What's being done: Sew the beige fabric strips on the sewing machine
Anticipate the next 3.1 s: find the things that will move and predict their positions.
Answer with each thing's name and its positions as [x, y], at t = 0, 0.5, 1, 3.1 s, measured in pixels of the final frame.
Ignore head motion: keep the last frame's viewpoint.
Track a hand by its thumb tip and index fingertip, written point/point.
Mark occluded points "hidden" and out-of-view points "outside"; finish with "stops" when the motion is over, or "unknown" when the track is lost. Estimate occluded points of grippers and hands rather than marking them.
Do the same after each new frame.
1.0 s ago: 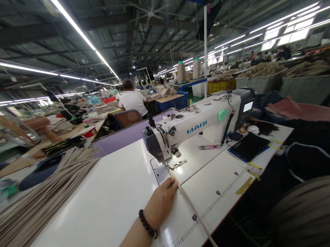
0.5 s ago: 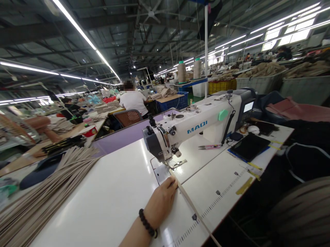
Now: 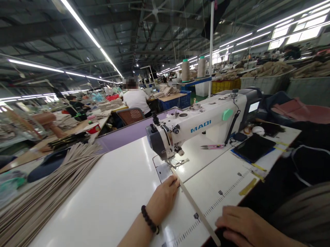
beige fabric strip: [193, 202] [186, 193] [177, 180] [170, 167]
right hand: [227, 235]/[219, 237] [204, 204]/[194, 204] [189, 182]/[184, 185] [181, 170]/[175, 171]

